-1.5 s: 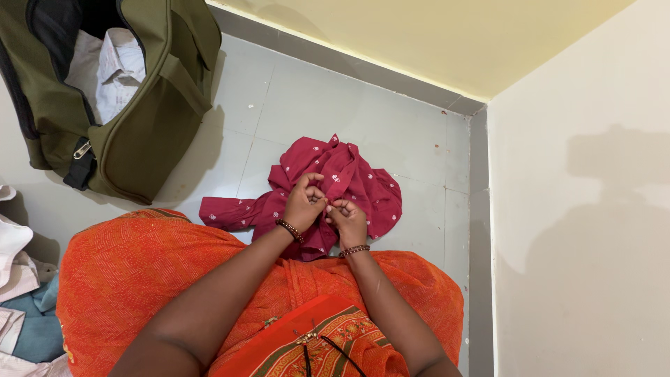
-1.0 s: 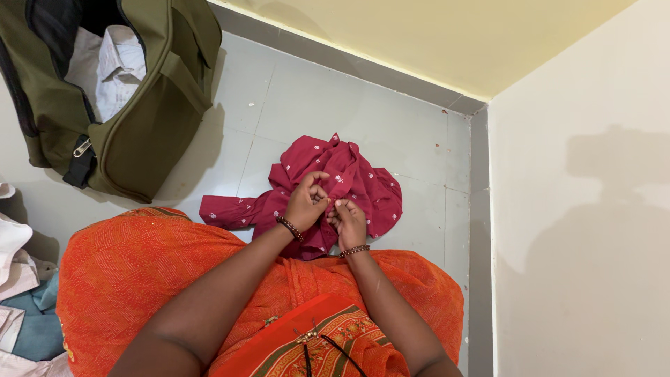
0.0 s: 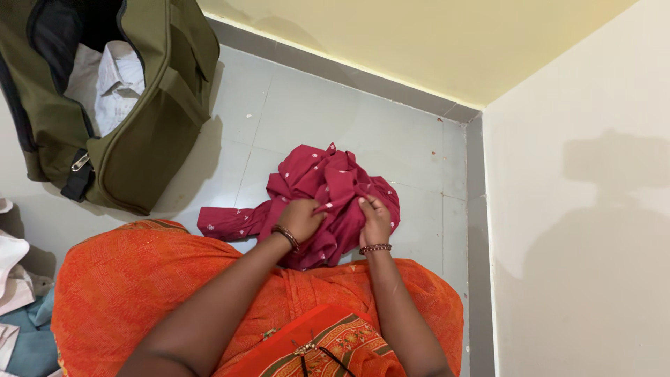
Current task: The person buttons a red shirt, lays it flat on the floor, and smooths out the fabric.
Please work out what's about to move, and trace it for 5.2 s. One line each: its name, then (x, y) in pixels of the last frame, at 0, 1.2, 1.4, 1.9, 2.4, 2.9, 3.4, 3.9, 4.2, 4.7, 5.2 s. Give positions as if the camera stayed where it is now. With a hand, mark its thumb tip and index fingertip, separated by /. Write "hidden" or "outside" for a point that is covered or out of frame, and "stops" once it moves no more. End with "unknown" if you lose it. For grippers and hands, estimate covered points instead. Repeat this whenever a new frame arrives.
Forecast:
left hand: (325, 215)/(320, 215) (327, 203)/(329, 200) (317, 198)/(322, 195) (328, 211)/(325, 206) (324, 214)/(316, 209) (322, 214)/(305, 214) (321, 212)/(306, 213) (326, 213)/(310, 214) (322, 208)/(315, 208) (326, 204)/(317, 186) (327, 196)/(326, 194)
right hand: (362, 200)/(361, 198) (337, 209)/(333, 208) (326, 221)/(329, 220) (331, 213)/(331, 209) (328, 214)/(328, 216) (329, 214)/(325, 215) (329, 215)/(327, 213) (326, 216)/(329, 217) (324, 216)/(328, 215) (332, 209)/(331, 212) (322, 221)/(319, 219)

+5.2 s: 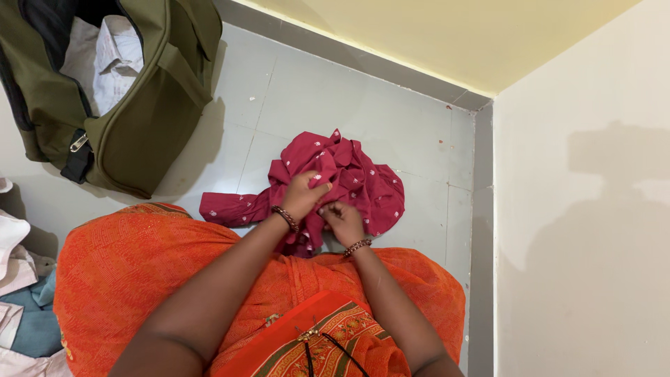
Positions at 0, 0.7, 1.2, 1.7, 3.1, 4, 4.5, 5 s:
red patterned shirt: (333, 191) (311, 193) (271, 184) (258, 191) (326, 206) (322, 213) (323, 209) (319, 194)
left hand: (330, 187)/(329, 184) (295, 162)/(289, 148) (312, 201)/(306, 199) (307, 187)/(314, 190) (231, 147)/(224, 145) (232, 168)/(225, 167) (212, 155)/(209, 155) (191, 132)/(196, 130)
right hand: (325, 211)/(322, 210) (386, 187)/(384, 194) (298, 230)/(300, 209) (337, 208)/(349, 197) (406, 205)/(409, 221) (378, 214)/(371, 219) (378, 224)/(376, 226) (390, 232)/(392, 237)

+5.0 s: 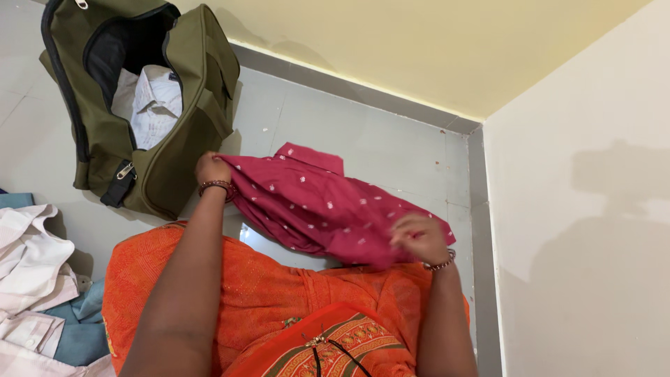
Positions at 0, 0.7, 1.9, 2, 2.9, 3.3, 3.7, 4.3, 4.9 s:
red patterned shirt: (330, 207) (334, 214) (326, 218) (325, 218) (327, 222) (335, 209) (331, 213) (327, 220) (326, 222)
left hand: (216, 159)/(220, 158) (216, 160)/(219, 159) (238, 171)/(236, 169) (238, 171)/(237, 169) (234, 171)/(232, 174) (245, 163)/(245, 166) (274, 193)/(272, 169) (247, 209)/(244, 201) (243, 184)/(239, 174)
right hand: (394, 236)/(396, 241) (397, 200)/(396, 204) (377, 209)/(386, 185) (375, 207)/(373, 185) (369, 191)/(370, 191) (426, 174)/(424, 176) (389, 202)/(390, 194) (341, 271)/(345, 263) (379, 186)/(377, 181)

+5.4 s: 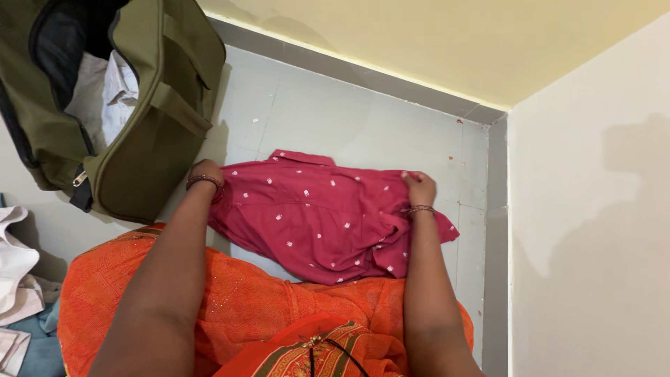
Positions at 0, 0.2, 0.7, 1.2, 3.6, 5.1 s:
red patterned shirt: (322, 216) (325, 214) (325, 218) (325, 219) (505, 110) (322, 159)
right hand: (404, 174)/(407, 174) (416, 172)/(423, 172) (373, 219)/(369, 221) (377, 202)/(383, 192) outside (319, 3)/outside

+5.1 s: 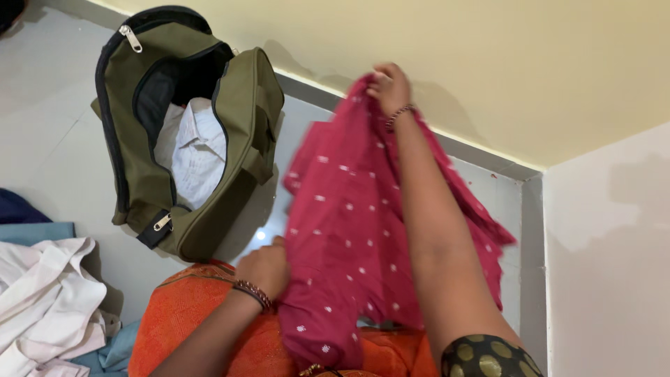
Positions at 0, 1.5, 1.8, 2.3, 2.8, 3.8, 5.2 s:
red patterned shirt: (372, 220) (361, 229) (358, 235) (353, 231) (353, 226) (356, 227) (360, 220)
left hand: (278, 259)/(274, 250) (289, 233)/(299, 221) (286, 235)/(280, 226) (284, 239)/(285, 231) (293, 233)/(287, 222) (285, 233)/(281, 229) (297, 260)/(297, 260)
right hand: (378, 73)/(374, 69) (419, 266)/(416, 264) (428, 277)/(425, 279) (470, 200)/(475, 196) (473, 160)/(481, 152) (507, 180)/(512, 178) (430, 274)/(427, 275)

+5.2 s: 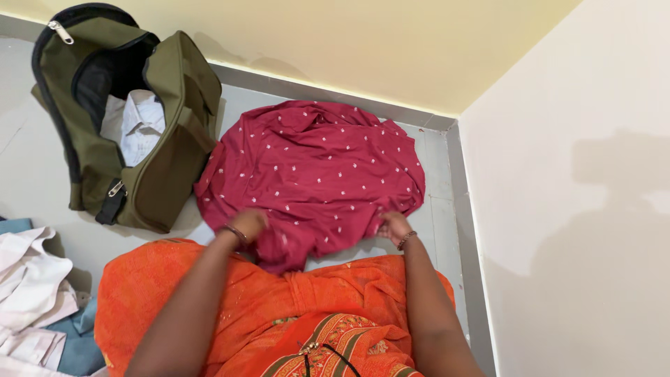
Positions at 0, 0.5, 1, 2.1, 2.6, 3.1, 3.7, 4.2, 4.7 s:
red patterned shirt: (311, 180) (312, 172) (313, 175) (312, 186) (313, 189) (317, 194) (320, 195) (318, 190) (319, 187)
left hand: (262, 224)/(262, 225) (274, 208)/(245, 185) (280, 233)/(277, 220) (183, 210)/(185, 205) (269, 262)/(261, 257) (253, 197)/(244, 185) (287, 178)/(265, 157) (301, 171)/(275, 148) (300, 160)/(274, 139)
right hand: (380, 215)/(377, 217) (393, 209)/(395, 207) (361, 219)/(351, 204) (452, 242)/(451, 242) (402, 257)/(403, 256) (387, 218)/(389, 213) (374, 192)/(389, 177) (364, 167)/(377, 152) (402, 148)/(404, 146)

